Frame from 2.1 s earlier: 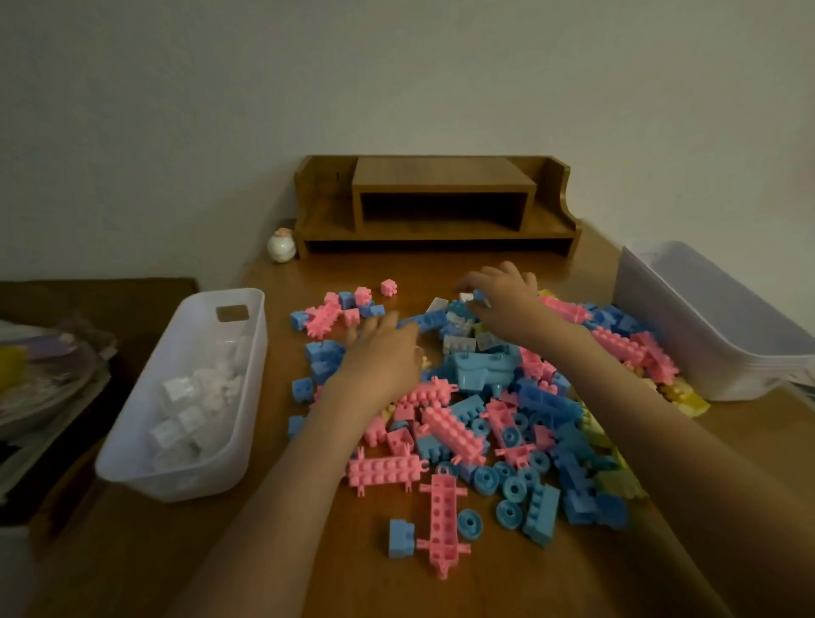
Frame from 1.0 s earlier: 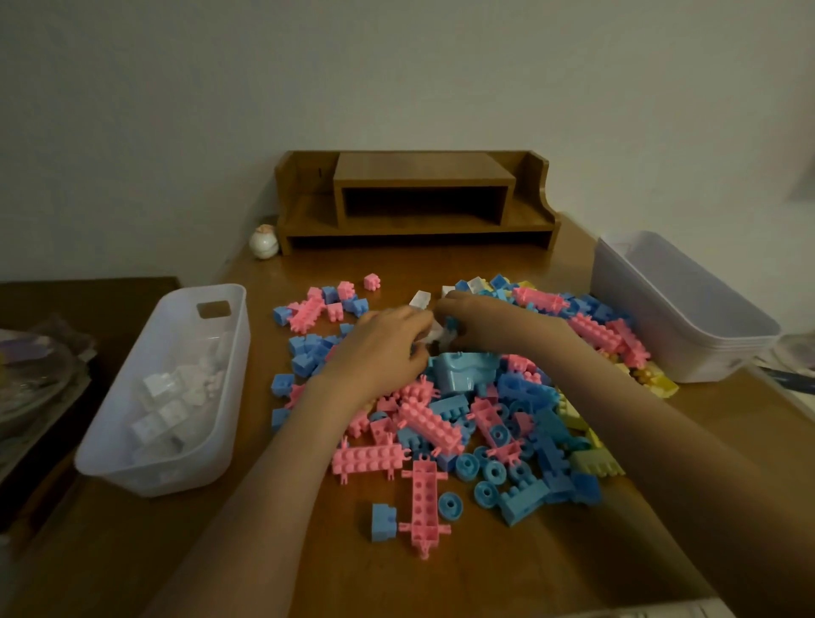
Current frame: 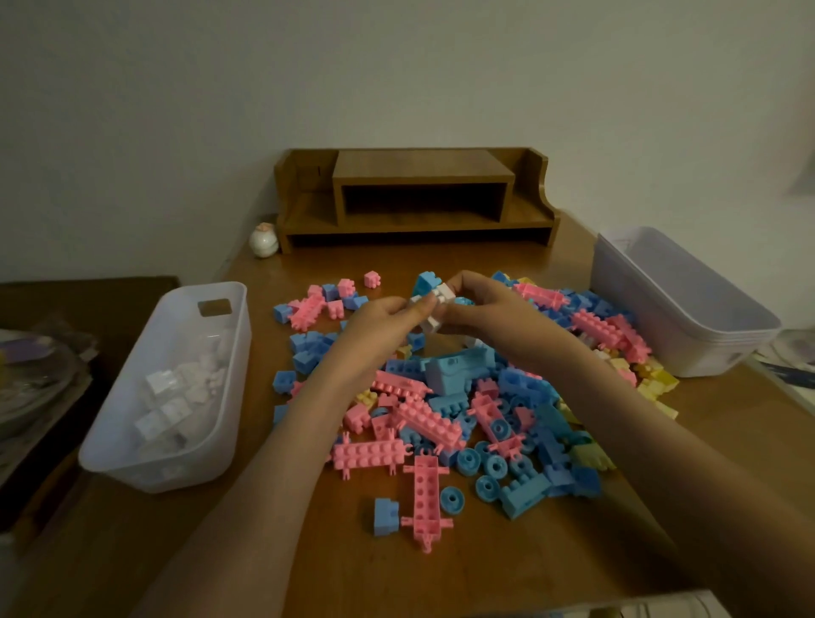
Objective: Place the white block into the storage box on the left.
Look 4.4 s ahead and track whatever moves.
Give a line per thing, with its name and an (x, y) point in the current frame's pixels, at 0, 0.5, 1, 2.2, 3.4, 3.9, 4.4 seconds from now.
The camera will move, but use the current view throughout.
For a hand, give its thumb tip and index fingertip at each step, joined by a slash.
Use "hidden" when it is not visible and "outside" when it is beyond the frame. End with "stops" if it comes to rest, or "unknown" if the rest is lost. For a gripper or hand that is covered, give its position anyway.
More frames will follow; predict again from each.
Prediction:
white block: (429, 321) (397, 313) (397, 317) hidden hidden hidden hidden
white block: (475, 329) (475, 329) (492, 320) hidden hidden hidden hidden
left hand: (434, 290)/(434, 304) (410, 314)/(399, 308) (408, 317)/(395, 310) (229, 387)/(196, 351) (242, 304)/(250, 284) (419, 294)/(432, 266) (447, 297)/(441, 282)
right hand: (431, 306)/(436, 303) (485, 293)/(471, 281) (468, 334)/(482, 316) (188, 369)/(192, 332) (251, 339)/(235, 306) (477, 282)/(459, 265) (445, 293)/(442, 281)

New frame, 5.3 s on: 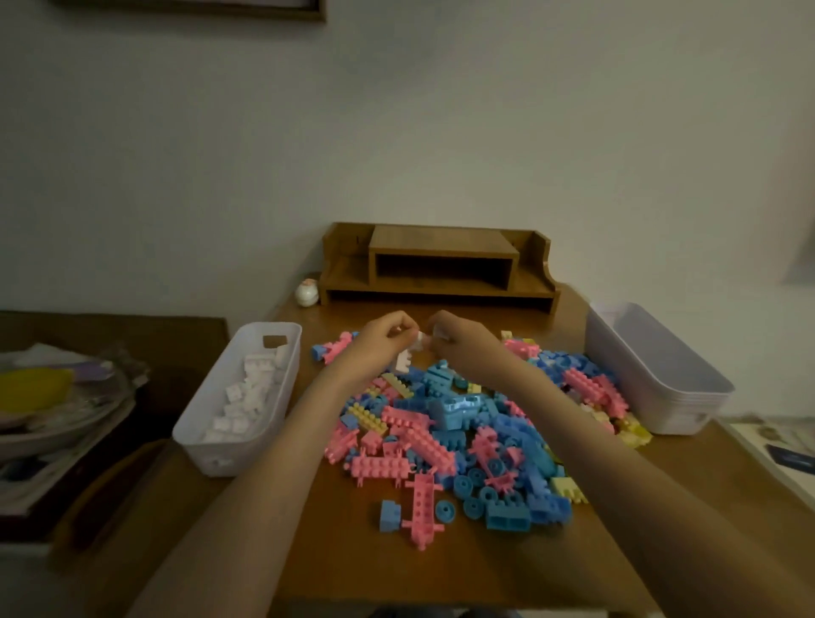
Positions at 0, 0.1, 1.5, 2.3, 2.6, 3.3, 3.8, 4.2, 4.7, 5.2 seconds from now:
white block: (402, 362) (402, 362) hidden (411, 347) (253, 382) hidden hidden hidden hidden hidden
left hand: (418, 329)/(422, 339) (397, 330)/(401, 341) (315, 352)/(315, 343) (278, 382)/(262, 342) (268, 426)/(237, 347) (220, 377)/(212, 381) (259, 351)/(256, 338) (334, 357)/(341, 334) (475, 356)/(474, 364) (578, 378)/(572, 383)
right hand: (421, 335)/(422, 327) (394, 335)/(401, 332) (433, 355)/(437, 335) (423, 339)/(425, 320) (281, 380)/(271, 345) (260, 395)/(262, 376) (258, 409)/(256, 374) (345, 387)/(333, 376) (485, 367)/(477, 359) (628, 369)/(635, 369)

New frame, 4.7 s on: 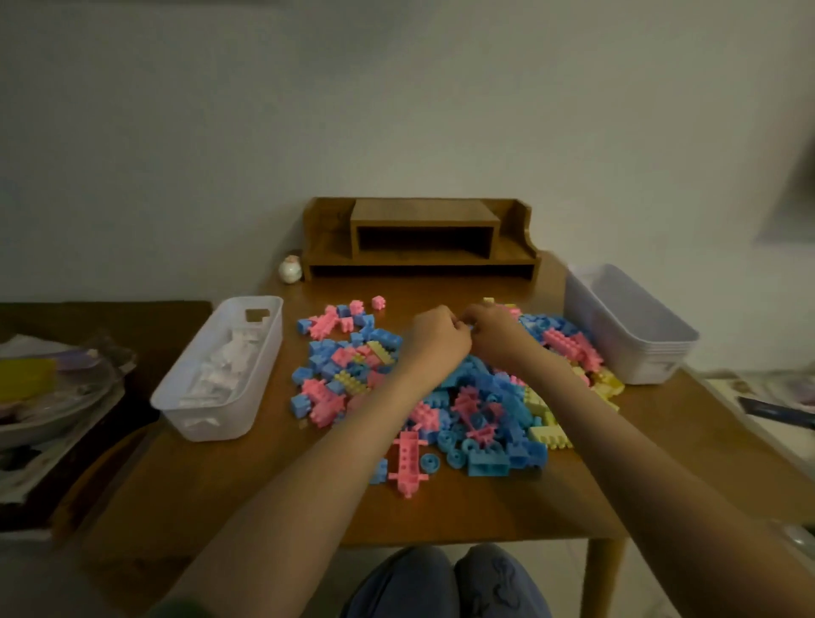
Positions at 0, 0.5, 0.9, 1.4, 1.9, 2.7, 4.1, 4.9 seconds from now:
small white block: hidden hidden hidden hidden hidden (508, 353) hidden (454, 307)
long pink block: (563, 345) (563, 345) (560, 344) (555, 341) (558, 336) (524, 335) (557, 380) (557, 380)
left hand: (456, 318)/(455, 327) (555, 333)/(550, 339) (606, 361)/(616, 337) (536, 372)/(555, 353) (538, 369)/(532, 366) (498, 347)/(521, 345) (533, 346)/(535, 333) (459, 303)/(451, 295)
right hand: (467, 329)/(459, 322) (603, 325)/(611, 324) (623, 321)/(622, 328) (560, 358)/(542, 324) (539, 370)/(532, 366) (523, 346)/(522, 321) (556, 341)/(547, 325) (486, 309)/(486, 305)

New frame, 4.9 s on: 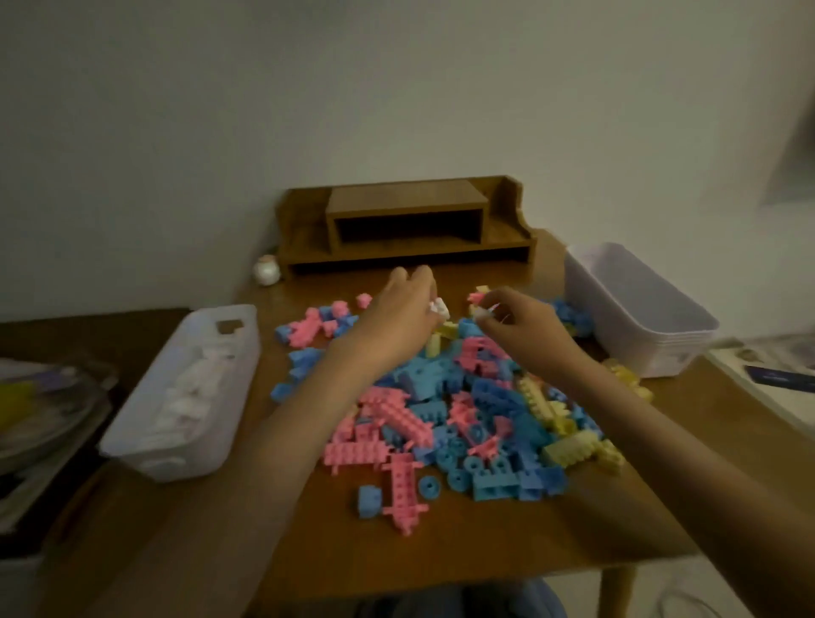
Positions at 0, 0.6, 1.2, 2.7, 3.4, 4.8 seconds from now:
small white block: hidden hidden hidden (499, 312) hidden (180, 394)
left hand: (444, 304)/(434, 295) (180, 387)/(189, 377) (325, 302)/(348, 275) (477, 302)/(500, 301) (498, 317)/(510, 321) (188, 386)/(180, 383)
right hand: (475, 307)/(475, 302) (194, 380)/(198, 365) (352, 326)/(348, 322) (535, 322)/(517, 309) (541, 322)/(527, 321) (187, 396)/(189, 382)

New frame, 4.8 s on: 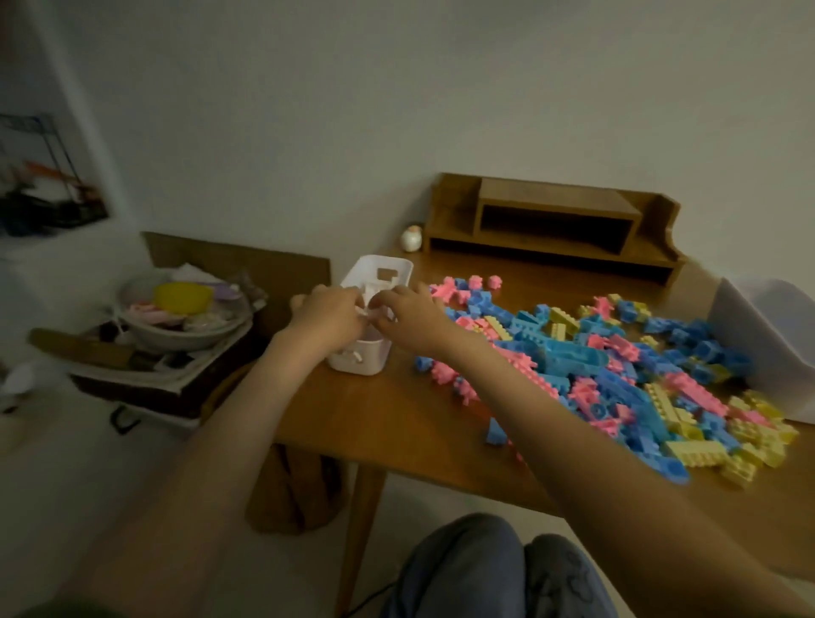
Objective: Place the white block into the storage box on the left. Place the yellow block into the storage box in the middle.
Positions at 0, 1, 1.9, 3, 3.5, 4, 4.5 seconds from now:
white plastic storage box: (769, 338) (769, 338) (795, 324) outside (652, 265) (546, 242) (551, 261)
left hand: (373, 305)/(362, 302) (359, 265)/(350, 250) (770, 353)/(762, 345) (785, 388)/(798, 360) (632, 249)/(642, 227) (554, 240)/(554, 246) (565, 264)/(566, 266)
right hand: (373, 311)/(370, 303) (389, 313)/(366, 293) (804, 360)/(809, 371) outside (708, 252)/(707, 249) (637, 286)/(637, 237) (597, 302)/(595, 292)

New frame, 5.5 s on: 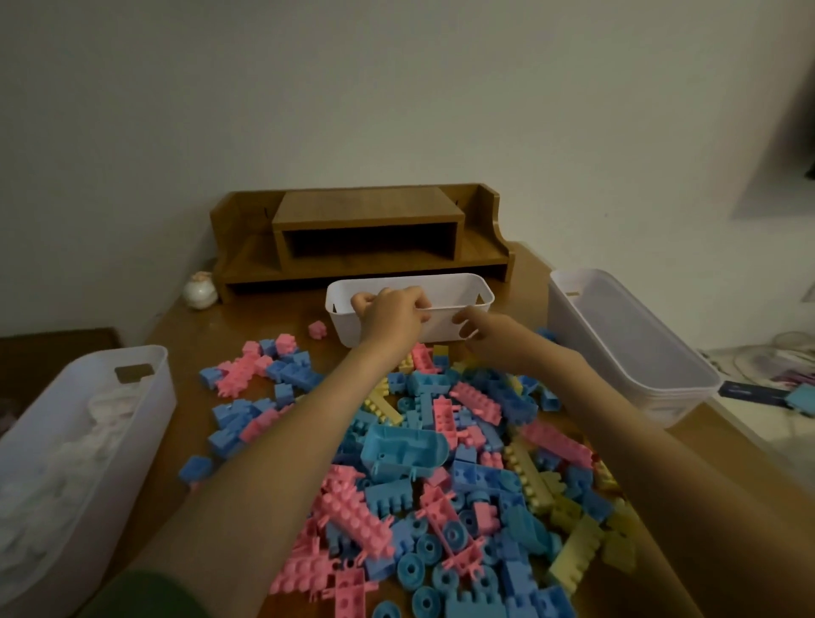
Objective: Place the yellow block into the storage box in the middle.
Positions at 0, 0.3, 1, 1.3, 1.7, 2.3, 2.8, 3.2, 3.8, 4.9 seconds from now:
white plastic storage box: (411, 306) (410, 306) (410, 306) (406, 307) (419, 321) (429, 320) stops
yellow block: hidden (404, 361) (379, 361) (371, 351) (382, 295) hidden hidden hidden hidden hidden
small yellow block: hidden hidden (395, 371) (395, 371) (395, 371) (396, 369) (398, 368) (394, 292) hidden hidden
small yellow block: hidden hidden hidden (464, 367) (464, 367) (457, 337) (451, 312) (446, 290) hidden hidden
long yellow block: hidden (381, 406) (381, 406) (381, 406) (381, 406) (381, 406) (381, 406) (381, 406) (386, 409) (417, 294)
left hand: (421, 300)/(428, 305) (386, 325)/(387, 300) (381, 371)/(352, 363) (358, 357)/(352, 362) (377, 297)/(372, 301) (402, 336)/(416, 336) (402, 369)/(402, 338) (403, 286)/(401, 272) (377, 397)/(388, 394) (411, 296)/(415, 274)
right hand: (466, 343)/(451, 320) (459, 353)/(431, 339) (426, 336)/(432, 326) (412, 292)/(423, 275) (427, 316)/(420, 311) (460, 358)/(448, 351) (448, 362)/(438, 360) (437, 282)/(440, 284) (468, 358)/(457, 342) (470, 370)/(462, 369)

